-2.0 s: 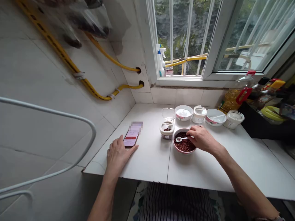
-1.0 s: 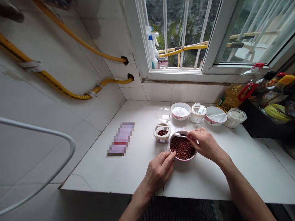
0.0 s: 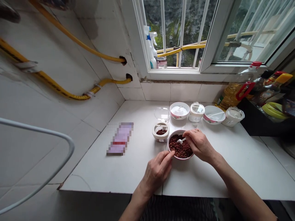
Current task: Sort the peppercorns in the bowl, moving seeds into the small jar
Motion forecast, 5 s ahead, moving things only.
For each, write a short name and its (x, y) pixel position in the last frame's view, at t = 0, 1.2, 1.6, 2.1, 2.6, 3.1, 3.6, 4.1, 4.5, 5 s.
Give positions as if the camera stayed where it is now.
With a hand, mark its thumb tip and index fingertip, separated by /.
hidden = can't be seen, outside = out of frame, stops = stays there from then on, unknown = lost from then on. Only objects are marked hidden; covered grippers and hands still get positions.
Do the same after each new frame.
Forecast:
small white plastic spoon: (183, 140) (182, 138) (175, 128) (182, 134) (180, 139) (179, 141) (181, 136) (169, 128) (181, 136) (183, 136)
right hand: (187, 136)/(182, 139) (187, 130)/(186, 134) (183, 127)/(179, 126) (190, 130)/(187, 131) (186, 133)/(184, 137) (186, 134)/(183, 136) (188, 129)/(186, 131) (180, 131)/(174, 131) (187, 132)/(183, 136) (190, 131)/(187, 134)

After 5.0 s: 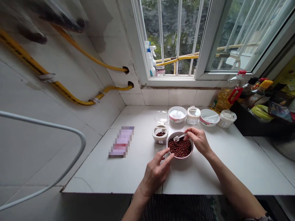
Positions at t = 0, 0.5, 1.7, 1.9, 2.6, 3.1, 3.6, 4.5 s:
small white plastic spoon: (181, 137) (180, 137) (178, 139) (179, 138) (176, 133) (173, 131) (180, 139) (179, 137)
right hand: (186, 132)/(184, 135) (186, 131)/(184, 134) (184, 134)/(180, 138) (185, 134)/(182, 137) (183, 128)/(181, 129) (183, 130)/(179, 131) (185, 133)/(183, 137) (184, 133)/(181, 135)

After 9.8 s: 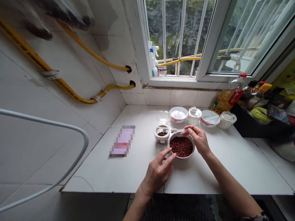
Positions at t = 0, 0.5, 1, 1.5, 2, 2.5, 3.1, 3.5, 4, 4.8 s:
small white plastic spoon: (179, 131) (182, 134) (181, 138) (181, 137) (181, 137) (181, 136) (171, 130) (178, 140) (181, 138) (181, 138)
right hand: (187, 128)/(184, 129) (189, 131)/(185, 132) (187, 134)/(183, 137) (189, 131)/(186, 134) (188, 132)/(186, 135) (189, 130)/(187, 133) (183, 131)/(178, 132) (183, 135)/(181, 139) (186, 133)/(184, 137) (186, 133)/(184, 136)

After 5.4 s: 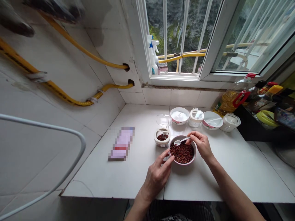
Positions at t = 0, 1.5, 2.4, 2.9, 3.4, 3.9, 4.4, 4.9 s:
small white plastic spoon: (182, 141) (182, 141) (177, 133) (182, 143) (183, 141) (182, 138) (176, 135) (180, 144)
right hand: (189, 134)/(187, 136) (189, 135)/(187, 138) (188, 134)/(183, 133) (188, 138)/(185, 141) (190, 135)/(188, 138) (191, 132)/(188, 134) (187, 136)/(181, 135) (186, 138)/(183, 142)

